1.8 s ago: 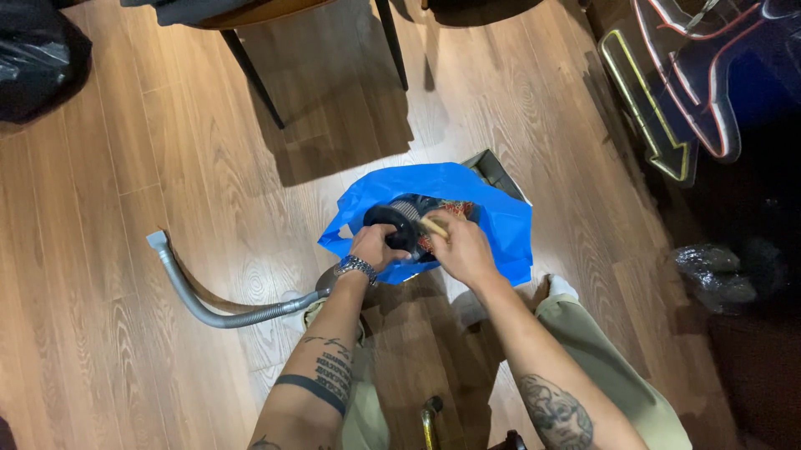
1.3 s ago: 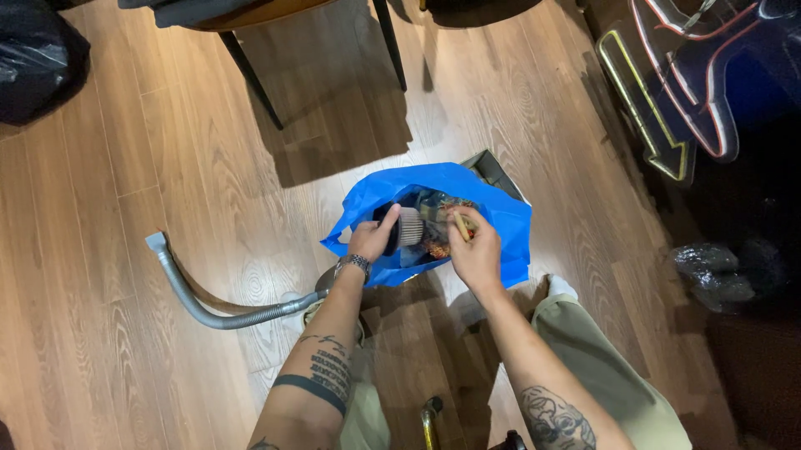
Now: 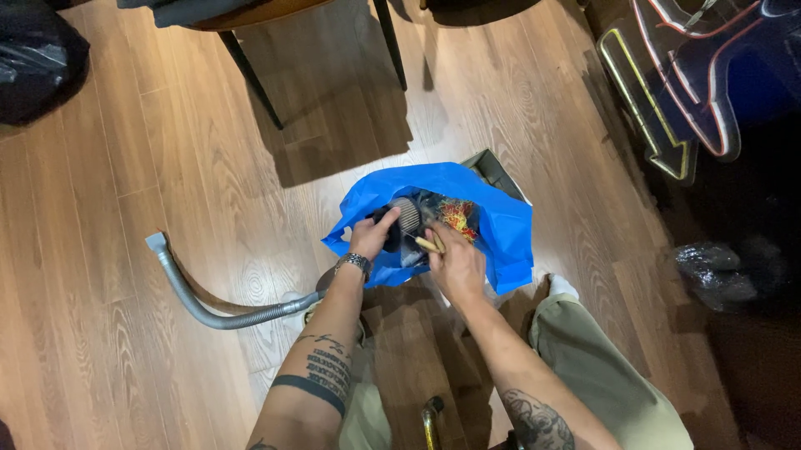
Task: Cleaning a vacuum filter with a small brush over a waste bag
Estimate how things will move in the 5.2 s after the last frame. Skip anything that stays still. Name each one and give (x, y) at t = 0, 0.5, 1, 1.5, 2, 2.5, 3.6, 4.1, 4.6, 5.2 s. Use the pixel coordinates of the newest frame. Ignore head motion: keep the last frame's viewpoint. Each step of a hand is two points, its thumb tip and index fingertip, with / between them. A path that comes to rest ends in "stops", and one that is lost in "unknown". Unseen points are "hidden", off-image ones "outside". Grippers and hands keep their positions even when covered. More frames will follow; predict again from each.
wooden-handled pick: (427, 244) (431, 246) (418, 253) (421, 245) (427, 249) (423, 252) (436, 258) (428, 252) (434, 247) (423, 254)
left hand: (402, 211)/(395, 227) (409, 217)/(395, 224) (398, 209)/(391, 227) (407, 211)/(392, 220) (406, 206)/(400, 232) (412, 211)/(405, 230) (409, 214)/(402, 232) (408, 221)/(399, 231) (412, 231)/(403, 234) (415, 244)/(409, 238)
right hand: (430, 235)/(430, 226) (424, 233)/(422, 227) (413, 243)/(412, 235) (424, 240)/(426, 232) (429, 238)/(426, 233) (420, 245)/(420, 233) (430, 250)/(427, 241) (428, 246)/(427, 236) (435, 249)/(435, 232) (424, 255)/(421, 240)

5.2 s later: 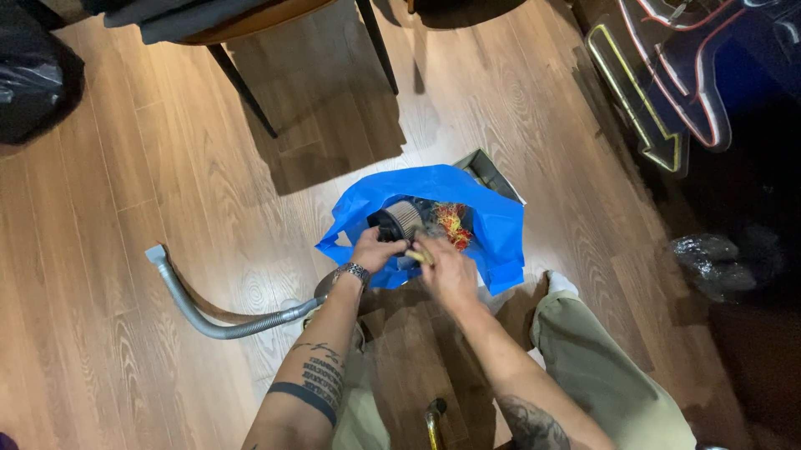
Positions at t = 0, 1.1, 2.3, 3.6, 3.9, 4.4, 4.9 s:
wooden-handled pick: (417, 256) (420, 255) (422, 249) (433, 253) (418, 256) (427, 248) (423, 260)
left hand: (409, 247)/(404, 240) (408, 249)/(402, 239) (410, 254)/(396, 239) (392, 215)/(392, 241) (402, 220)/(394, 240) (391, 215)/(392, 239) (397, 218)/(391, 238)
right hand: (417, 257)/(414, 242) (419, 250)/(415, 242) (429, 251)/(426, 232) (430, 247)/(430, 236) (418, 252)/(415, 242) (429, 247)/(428, 237) (416, 252)/(415, 241)

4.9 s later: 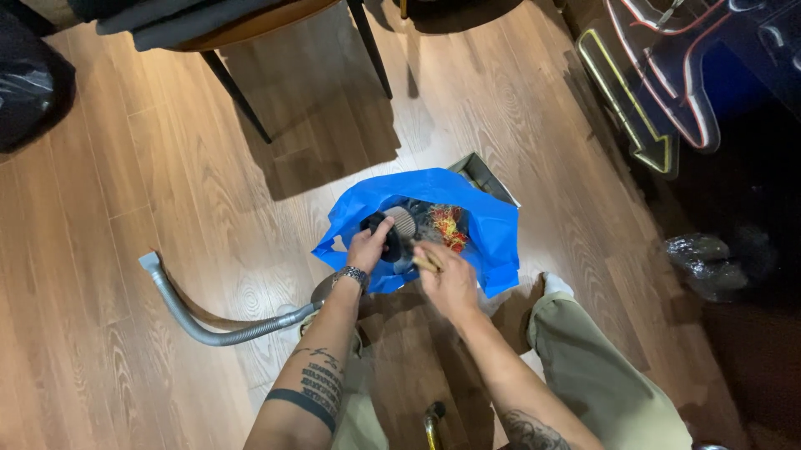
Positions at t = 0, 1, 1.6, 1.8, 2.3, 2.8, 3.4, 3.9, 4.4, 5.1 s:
wooden-handled pick: (423, 262) (422, 253) (420, 260) (419, 259) (421, 268) (419, 264) (428, 259) (424, 264) (427, 257) (431, 247)
left hand: (397, 220)/(391, 241) (402, 231)/(394, 244) (400, 234)/(394, 248) (401, 237)/(392, 246) (401, 237)/(394, 241) (404, 240)/(395, 241) (404, 242)/(392, 239) (410, 253)/(399, 248) stops

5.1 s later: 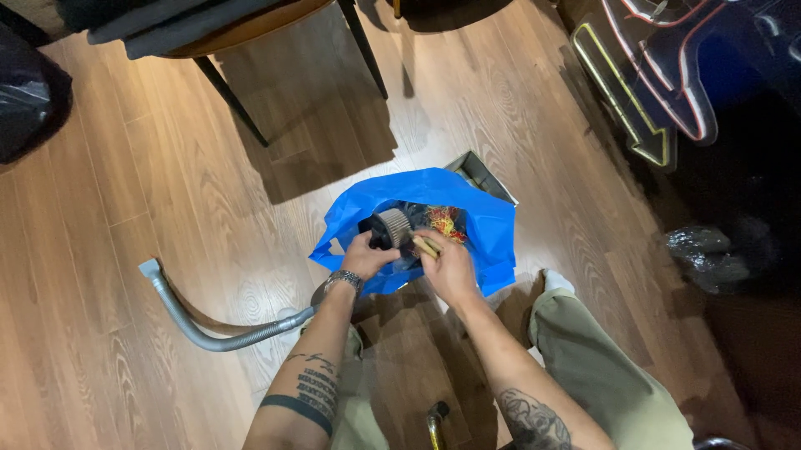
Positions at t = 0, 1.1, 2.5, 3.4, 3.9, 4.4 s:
wooden-handled pick: (424, 246) (414, 266) (423, 264) (420, 254) (417, 259) (421, 243)
left hand: (405, 256)/(393, 246) (407, 253)/(396, 248) (399, 232)/(390, 240) (401, 250)/(391, 243) (405, 252)/(391, 244) (407, 261)/(389, 250)

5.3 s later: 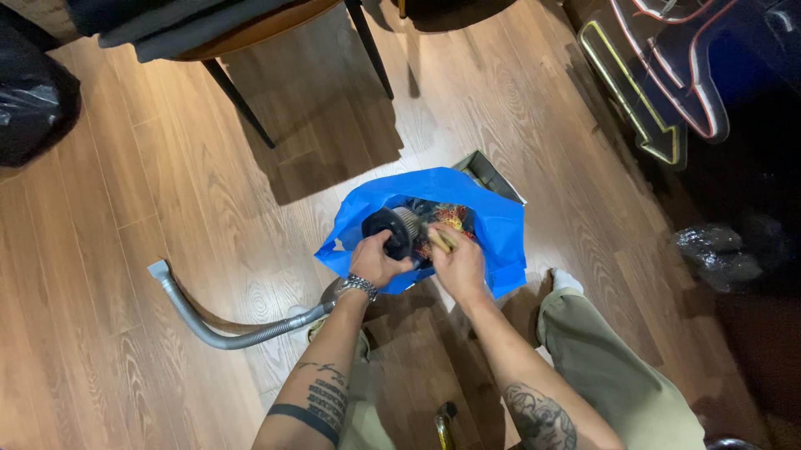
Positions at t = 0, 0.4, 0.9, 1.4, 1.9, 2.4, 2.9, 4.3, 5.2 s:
pleated cylindrical vacuum filter: (400, 225) (398, 224) (403, 236) (415, 216) (671, 173) outside outside (424, 223) (430, 221)
black round filter holder: (386, 233) (376, 230) (377, 232) (391, 230) (623, 190) outside outside (401, 226) (410, 224)
small flat wooden brush: (434, 230) (450, 221) (457, 216) (576, 209) outside outside outside hidden hidden
wooden-handled pick: (438, 239) (479, 220) (472, 217) (646, 209) outside hidden hidden (452, 203) (456, 208)
left hand: (412, 263)/(396, 249) (384, 234)/(386, 241) (382, 231)/(381, 239) (383, 213)/(382, 224) (622, 159)/(622, 173) outside outside (390, 197)/(411, 215) (414, 191)/(423, 219)
right hand: (431, 236)/(427, 227) (462, 212)/(451, 215) (462, 209)/(454, 221) (608, 196)/(601, 201) outside outside outside (425, 200)/(441, 217) (438, 203)/(442, 209)

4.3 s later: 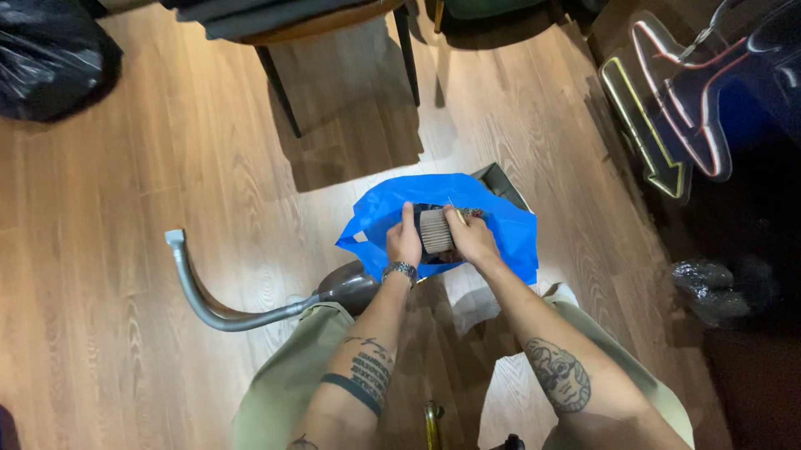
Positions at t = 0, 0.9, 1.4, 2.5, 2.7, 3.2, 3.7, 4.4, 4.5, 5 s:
pleated cylindrical vacuum filter: (436, 231) (442, 231) (441, 230) (438, 227) (436, 228) (440, 220) (471, 205) (468, 212) (459, 211) (457, 212)
black round filter holder: (414, 231) (423, 230) (421, 226) (414, 215) (414, 216) (416, 211) (383, 217) (396, 202) (407, 202) (415, 209)
wooden-handled pick: (464, 216) (467, 221) hidden (452, 227) (454, 229) (460, 224) (486, 204) (479, 205) stops
left hand: (409, 202)/(423, 223) (433, 199)/(434, 229) (435, 208)/(427, 216) (435, 212)/(414, 219) (435, 209)/(418, 218) (439, 210)/(416, 216) (409, 205)/(377, 225) (425, 196)/(393, 215) (435, 196)/(411, 219) (432, 192)/(413, 206)
right hand: (441, 209)/(451, 229) (452, 214)/(453, 222) (452, 207)/(456, 227) (430, 245)/(453, 219) (431, 244)/(454, 220) (432, 237)/(455, 216) (469, 226)/(488, 193) (471, 233)/(481, 200) (462, 232)/(474, 199) (454, 226)/(481, 206)

